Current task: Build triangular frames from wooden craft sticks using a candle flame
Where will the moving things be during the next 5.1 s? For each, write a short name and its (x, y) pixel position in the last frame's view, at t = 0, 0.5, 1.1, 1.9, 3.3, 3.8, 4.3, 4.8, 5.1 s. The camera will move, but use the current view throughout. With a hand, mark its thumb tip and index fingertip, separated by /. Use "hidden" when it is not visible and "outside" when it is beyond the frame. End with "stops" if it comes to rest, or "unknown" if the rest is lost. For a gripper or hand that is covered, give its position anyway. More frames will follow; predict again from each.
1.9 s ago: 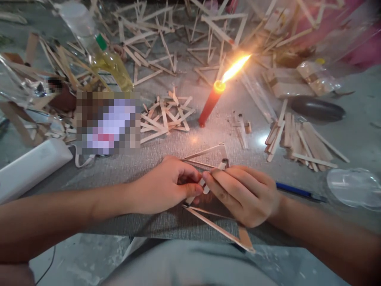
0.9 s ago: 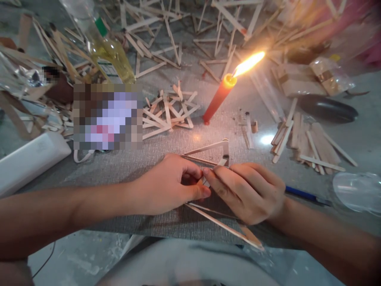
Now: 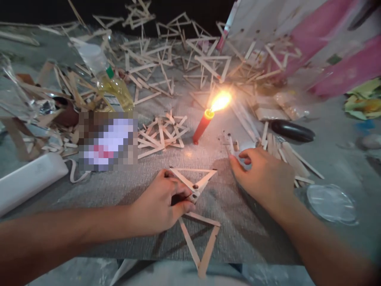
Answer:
wooden craft-stick frame of joined triangles: (195, 211) (193, 207) (195, 203) (200, 202) stops
translucent glue stick with a burnt tip: (231, 145) (252, 130) (244, 119) (238, 120) (240, 119) (240, 118) (241, 117) (247, 116) (253, 116)
left hand: (193, 205)/(188, 209) (189, 205)/(187, 207) (191, 201)/(185, 204) (186, 196)/(194, 191) (186, 194)/(199, 171) stops
right hand: (233, 157)/(241, 160) (264, 142)/(258, 147) (271, 122)/(269, 125) (262, 128)/(261, 125) (259, 125)/(259, 124) (259, 125)/(260, 125) (265, 124)/(263, 125) (271, 124)/(269, 125) (291, 121)/(285, 126)

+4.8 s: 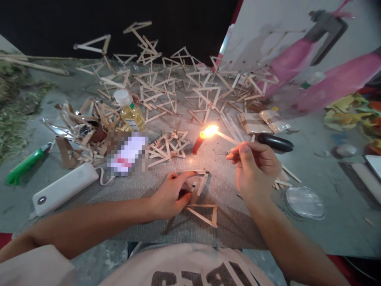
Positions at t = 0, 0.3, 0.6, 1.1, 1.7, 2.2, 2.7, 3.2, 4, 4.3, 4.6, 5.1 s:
wooden craft-stick frame of joined triangles: (199, 198) (199, 198) (199, 199) (201, 194) (200, 193) (199, 197) (197, 199) (197, 198) (192, 201) (192, 201) (191, 198) (199, 198)
translucent glue stick with a burnt tip: (228, 139) (232, 139) (240, 138) (238, 171) (221, 176) (222, 174) (219, 177) (220, 173) (222, 182) (222, 192) (226, 183) (235, 174)
left hand: (188, 195)/(198, 176) (188, 195)/(198, 176) (188, 196)/(198, 176) (187, 194)/(197, 174) (188, 194)/(196, 174) (191, 196)/(200, 180) (189, 193)/(201, 180) (193, 200)/(199, 178) (192, 197)/(188, 199) (191, 197)/(192, 198) (193, 198)/(197, 187) (198, 193)/(201, 193)
right hand: (242, 146)/(242, 146) (253, 145)/(251, 147) (264, 142)/(259, 148) (245, 159)/(235, 167) (223, 167)/(218, 177) (224, 167)/(219, 174) (223, 170)/(219, 178) (223, 166)/(219, 178) (220, 175)/(218, 184) (222, 178)/(216, 188) (220, 172)/(219, 182) (228, 169)/(227, 181)

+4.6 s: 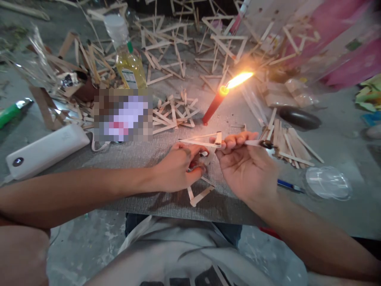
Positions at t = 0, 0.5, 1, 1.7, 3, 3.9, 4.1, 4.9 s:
wooden craft-stick frame of joined triangles: (202, 167) (213, 166) (218, 168) (218, 167) (214, 168) (212, 162) (211, 155) (209, 155)
translucent glue stick with a burnt tip: (257, 143) (271, 132) (267, 132) (267, 133) (254, 155) (259, 133) (252, 132) (227, 140)
left hand: (203, 169)/(207, 159) (210, 162)/(214, 162) (215, 170)/(219, 170) (215, 167)/(216, 165) (210, 166)/(210, 170) (209, 158)/(206, 148) (205, 153)/(206, 144) (204, 153)/(205, 148)
right hand: (250, 129)/(245, 143) (261, 126)/(257, 141) (266, 126)/(255, 142) (267, 129)/(260, 140) (269, 135)/(256, 151) (268, 125)/(254, 138) (265, 125)/(254, 137) (252, 128)/(238, 136)

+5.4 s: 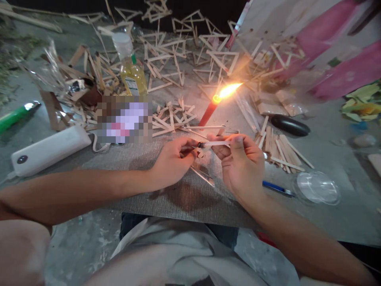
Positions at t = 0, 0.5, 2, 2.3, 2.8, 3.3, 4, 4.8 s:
translucent glue stick with a burnt tip: (215, 144) (216, 142) (221, 146) (268, 137) (232, 141) (215, 145) (214, 146) (210, 147)
left hand: (198, 153)/(201, 149) (204, 162)/(202, 152) (200, 155)/(196, 145) (197, 153)/(190, 143) (195, 154)/(187, 144) (196, 155)/(189, 144) (197, 155)/(190, 144) (197, 158)/(191, 144)
right hand: (237, 134)/(227, 141) (237, 134)/(226, 142) (250, 137)/(236, 146) (298, 126)/(278, 134) (263, 127)/(252, 130) (234, 138)/(233, 142) (228, 141)/(232, 141) (223, 147)/(225, 147)

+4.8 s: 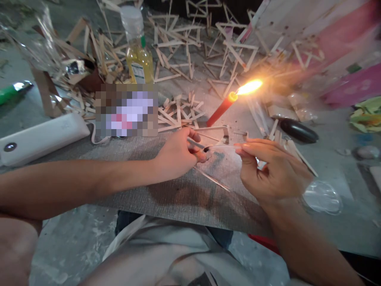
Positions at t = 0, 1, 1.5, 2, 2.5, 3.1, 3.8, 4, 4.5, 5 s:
wooden craft-stick frame of joined triangles: (210, 156) (211, 158) (209, 153) (209, 153) (209, 153) (209, 153) (206, 153) (205, 154) (205, 157) (207, 163)
translucent glue stick with a burnt tip: (222, 149) (223, 144) (222, 145) (222, 145) (223, 147) (228, 145) (269, 139) (250, 135) (242, 130) (235, 126)
left hand: (204, 158)/(198, 143) (201, 160)/(196, 140) (204, 157)/(193, 135) (202, 154)/(193, 135) (202, 154)/(192, 136) (202, 154)/(191, 136) (206, 153)/(190, 135) (204, 154)/(188, 136) (205, 154)/(190, 137) (209, 159)/(196, 144)
right hand: (236, 149)/(240, 150) (240, 149)/(236, 152) (240, 149)/(239, 151) (240, 150)/(240, 140) (249, 152)/(239, 148) (245, 142)/(254, 134) (273, 126)/(280, 135) (255, 132)/(265, 139) (237, 138)/(240, 145) (208, 152)/(213, 163)

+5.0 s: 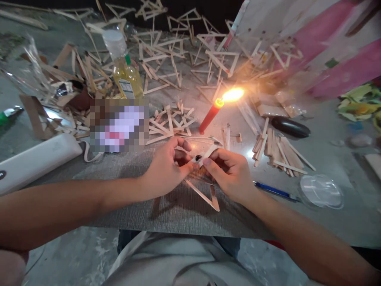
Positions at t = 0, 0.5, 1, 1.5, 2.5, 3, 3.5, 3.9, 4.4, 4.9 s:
left hand: (203, 167)/(189, 152) (199, 165)/(196, 154) (197, 165)/(196, 154) (198, 164)/(195, 153) (196, 164)/(195, 153) (197, 164)/(195, 153) (196, 164)/(195, 152) (195, 165)/(195, 152) (200, 164)/(195, 152) (197, 165)/(196, 155)
right hand: (202, 159)/(208, 169) (207, 157)/(211, 170) (206, 155)/(210, 165) (204, 155)/(210, 164) (204, 155)/(208, 165) (204, 154)/(210, 163) (203, 154)/(208, 163) (202, 156)/(208, 158) stops

